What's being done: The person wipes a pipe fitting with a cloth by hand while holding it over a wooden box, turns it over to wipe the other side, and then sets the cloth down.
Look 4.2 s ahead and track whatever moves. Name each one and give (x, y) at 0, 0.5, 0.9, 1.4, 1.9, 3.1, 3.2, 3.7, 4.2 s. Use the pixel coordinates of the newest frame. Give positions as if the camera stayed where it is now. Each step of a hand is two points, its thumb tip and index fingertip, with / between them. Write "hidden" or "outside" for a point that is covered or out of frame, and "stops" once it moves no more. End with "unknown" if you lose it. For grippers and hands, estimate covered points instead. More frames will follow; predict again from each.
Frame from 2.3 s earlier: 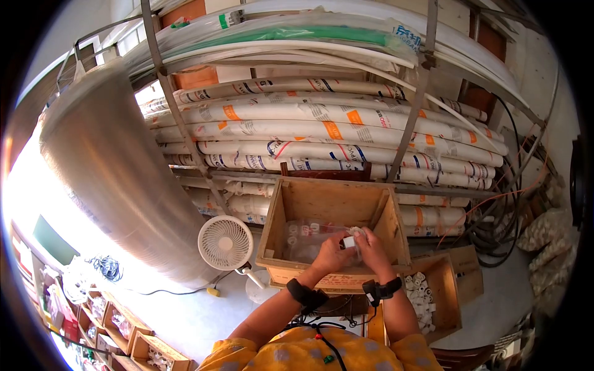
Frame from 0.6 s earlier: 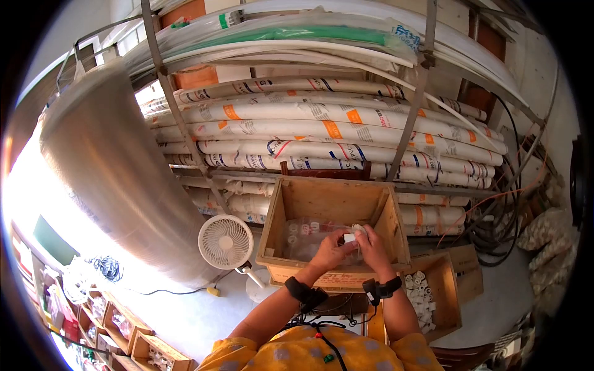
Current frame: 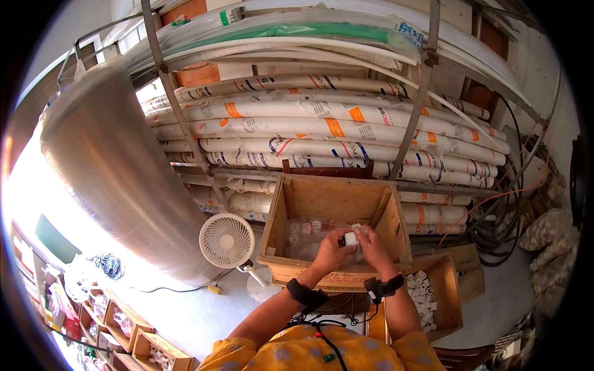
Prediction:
off-white cloth: (358, 230) (357, 228) (356, 229) (361, 227) (355, 236) (356, 241) (356, 238) (356, 242) (356, 243)
right hand: (357, 231)/(354, 228) (361, 228)/(357, 231) (359, 229)/(356, 230) (368, 227)/(361, 229) (355, 232)/(353, 228) (361, 229)/(359, 227) (358, 231)/(356, 227) (361, 228)/(357, 226) (356, 231)/(355, 229)

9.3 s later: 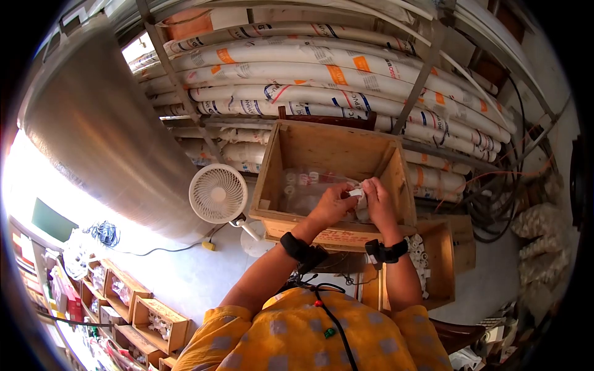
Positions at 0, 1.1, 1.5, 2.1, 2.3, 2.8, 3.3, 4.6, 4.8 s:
white plastic pipe fitting: (355, 193) (354, 192) (355, 193) (350, 190) (345, 187) (354, 190) (350, 190) (358, 198) (351, 192)
off-white cloth: (363, 200) (365, 194) (361, 199) (361, 181) (358, 187) (364, 197) stops
left hand: (359, 200)/(356, 195) (353, 201)/(352, 187) (353, 202)/(356, 189) (352, 196)/(353, 185) (349, 193)/(349, 184) (354, 193)/(354, 187) (352, 187)/(354, 188) (355, 189)/(359, 192) (350, 183)/(357, 185)
right hand: (368, 181)/(365, 186) (372, 180)/(369, 183) (364, 184)/(363, 189) (368, 189)/(367, 179) (356, 194)/(358, 181) (369, 184)/(369, 185) (371, 181)/(366, 183) (374, 181)/(371, 179) (367, 186)/(367, 182)

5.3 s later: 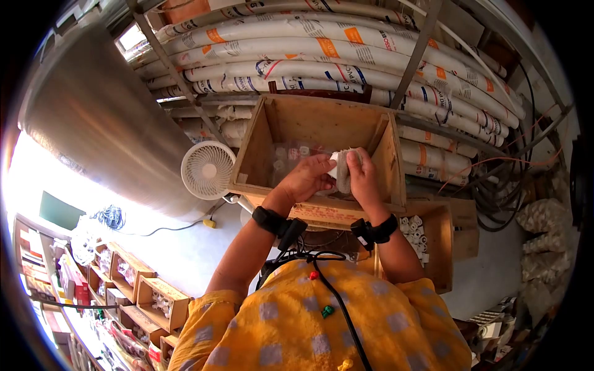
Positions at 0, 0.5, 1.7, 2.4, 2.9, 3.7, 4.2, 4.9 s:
white plastic pipe fitting: (333, 166) (330, 168) (323, 167) (323, 169) stops
left hand: (331, 159)/(337, 163) (328, 157)/(337, 162) (322, 151)/(334, 154) stops
right hand: (350, 153)/(346, 155) (338, 159)/(340, 158) (329, 167)/(336, 159) (327, 168)/(336, 160) (334, 162)/(339, 160) (338, 159)/(345, 153) (332, 163)/(339, 156) (326, 167)/(335, 153)

